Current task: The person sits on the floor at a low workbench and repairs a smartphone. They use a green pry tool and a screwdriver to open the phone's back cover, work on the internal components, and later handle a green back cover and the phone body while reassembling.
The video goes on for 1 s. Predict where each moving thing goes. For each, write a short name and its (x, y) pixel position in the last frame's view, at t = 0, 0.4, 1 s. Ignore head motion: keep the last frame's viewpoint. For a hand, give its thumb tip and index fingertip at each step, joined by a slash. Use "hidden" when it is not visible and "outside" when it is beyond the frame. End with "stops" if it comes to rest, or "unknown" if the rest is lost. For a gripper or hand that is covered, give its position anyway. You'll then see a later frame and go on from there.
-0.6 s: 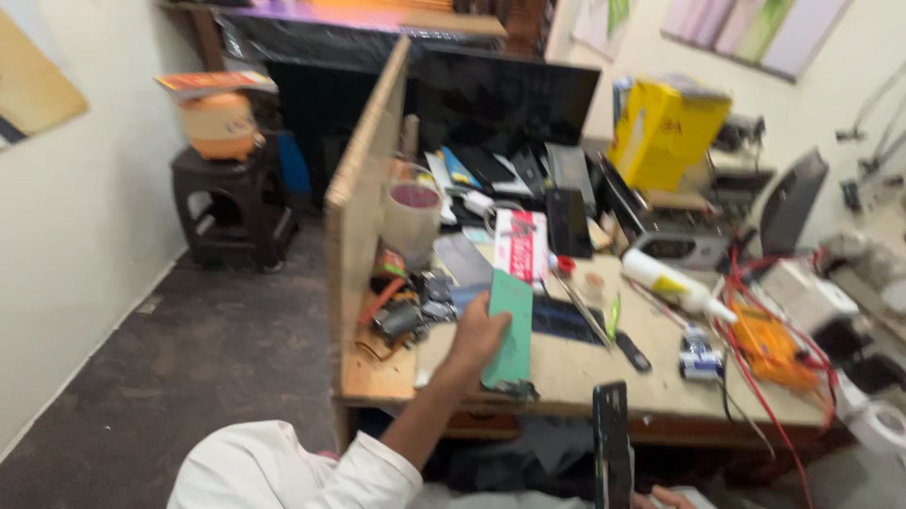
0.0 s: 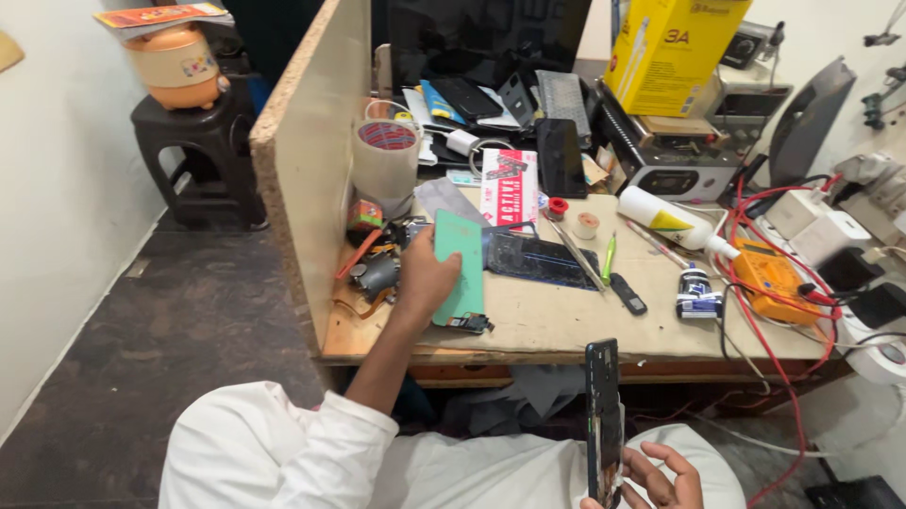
green-backed phone screen panel: (459, 270) (482, 282) (466, 304)
black opened smartphone body: (604, 424) (559, 414) (437, 457)
left hand: (459, 255)/(446, 228) (482, 264)/(459, 234) (392, 427)/(461, 368)
right hand: (592, 486)/(650, 450) (558, 495)/(605, 431) outside/(477, 471)

